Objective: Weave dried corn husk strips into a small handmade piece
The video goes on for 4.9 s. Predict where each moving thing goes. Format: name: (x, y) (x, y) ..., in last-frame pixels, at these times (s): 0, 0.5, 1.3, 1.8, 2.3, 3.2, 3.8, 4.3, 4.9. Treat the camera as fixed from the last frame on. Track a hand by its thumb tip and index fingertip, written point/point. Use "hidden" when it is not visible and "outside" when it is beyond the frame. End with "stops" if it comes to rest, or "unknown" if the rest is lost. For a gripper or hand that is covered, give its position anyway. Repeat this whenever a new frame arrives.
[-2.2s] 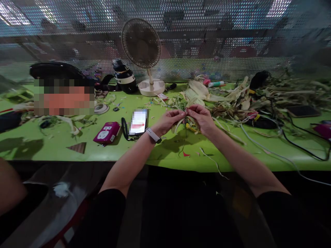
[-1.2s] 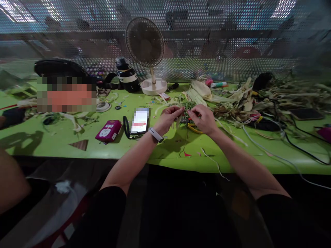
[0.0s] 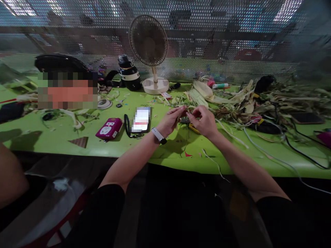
left hand: (186, 108)/(185, 108) (185, 108)/(183, 107) (187, 108)/(187, 106) (190, 113)/(188, 113) (193, 121)/(194, 119) (190, 113)/(190, 113) (192, 116)/(187, 120) (190, 111)/(188, 115) (190, 113)/(187, 111)
right hand: (188, 114)/(193, 116) (186, 115)/(191, 114) (186, 119)/(188, 120) (191, 116)/(192, 115) (190, 111)/(191, 112) (193, 110)/(194, 118) (192, 110)/(196, 115) (197, 105)/(201, 107) (187, 120)/(188, 124)

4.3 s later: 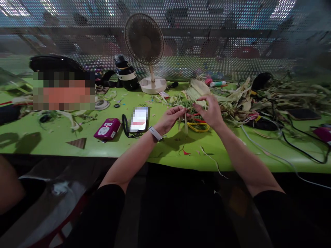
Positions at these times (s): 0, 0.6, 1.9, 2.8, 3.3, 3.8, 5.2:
left hand: (188, 110)/(185, 113) (187, 111)/(184, 110) (187, 109)/(185, 110) (184, 106)/(183, 107) (187, 108)/(186, 110) (180, 101)/(179, 106) (187, 118)/(185, 118)
right hand: (194, 103)/(198, 105) (184, 119)/(186, 123) (187, 115)/(185, 113) (188, 114)/(187, 114) (189, 118)/(189, 117) (191, 112)/(191, 110) (191, 108)/(191, 110)

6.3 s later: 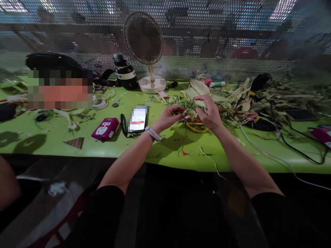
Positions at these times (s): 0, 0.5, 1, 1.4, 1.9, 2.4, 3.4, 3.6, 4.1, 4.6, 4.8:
left hand: (188, 115)/(186, 113) (184, 109)/(185, 106) (183, 107)/(183, 102) (184, 107)/(184, 104) (184, 108)/(186, 106) (186, 108)/(182, 108) (185, 107)/(182, 114) (186, 108)/(182, 116) (186, 109)/(180, 117) (184, 109)/(181, 115) (188, 111)/(185, 116)
right hand: (197, 108)/(194, 103) (191, 110)/(194, 111) (186, 112)/(191, 115) (187, 110)/(192, 109) (183, 122)/(182, 119) (190, 110)/(190, 107) (188, 111)/(190, 113) (187, 113)/(190, 114) (186, 114)/(190, 119) (190, 110)/(190, 113) (191, 109)/(189, 112)

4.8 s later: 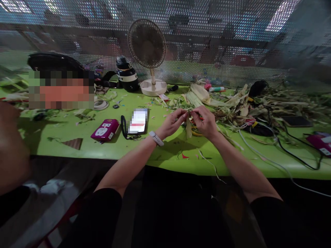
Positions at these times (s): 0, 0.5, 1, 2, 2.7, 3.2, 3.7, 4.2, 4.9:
small woven corn husk piece: (188, 116) (186, 116) (184, 117) (186, 117) (186, 117) (188, 120) (190, 123) (190, 125) (186, 119)
left hand: (189, 114)/(186, 119) (187, 108)/(182, 124) (186, 108)/(180, 117) (189, 120)/(183, 120) (190, 120)/(184, 120) (190, 121)/(186, 120) (192, 126)/(187, 126) (192, 131)/(188, 130) (186, 120)/(185, 119)
right hand: (191, 113)/(190, 116) (187, 117)/(186, 119) (187, 118)/(184, 121) (189, 118)/(189, 116) (191, 118)/(187, 116) (190, 117)/(192, 119) (193, 115)/(191, 115) (194, 122)/(191, 124) (184, 122)/(184, 124)

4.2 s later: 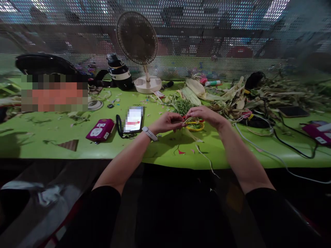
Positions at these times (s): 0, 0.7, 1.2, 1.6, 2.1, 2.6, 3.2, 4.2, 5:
small woven corn husk piece: (185, 121) (181, 115) (181, 112) stops
left hand: (187, 127)/(183, 126) (181, 116)/(180, 115) (179, 110)/(181, 106) (181, 113)/(178, 109) (183, 114)/(179, 118) (181, 116)/(181, 118) (182, 115)/(182, 114) (181, 113)/(182, 107) (182, 114)/(180, 112)
right hand: (189, 118)/(187, 120) (179, 119)/(179, 120) (181, 115)/(182, 116) (184, 111)/(185, 112) (184, 112)/(184, 113) (184, 114)/(184, 116) (183, 111)/(183, 113) stops

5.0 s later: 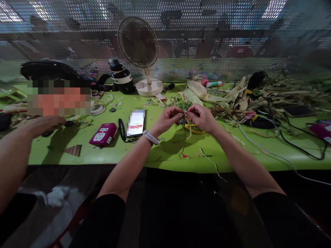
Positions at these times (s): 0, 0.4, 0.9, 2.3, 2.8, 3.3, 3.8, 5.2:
left hand: (185, 116)/(183, 114) (183, 121)/(182, 122) (180, 115)/(182, 113) (185, 113)/(182, 114) (182, 111)/(179, 112) (182, 113)/(180, 115) (183, 117)/(181, 120) (186, 113)/(183, 116)
right hand: (186, 113)/(187, 114) (184, 116)/(185, 119) (189, 111)/(189, 113) (188, 113)/(189, 109) (173, 124)/(177, 123) (187, 109)/(189, 113) (187, 108)/(190, 113) (189, 112)/(189, 111)

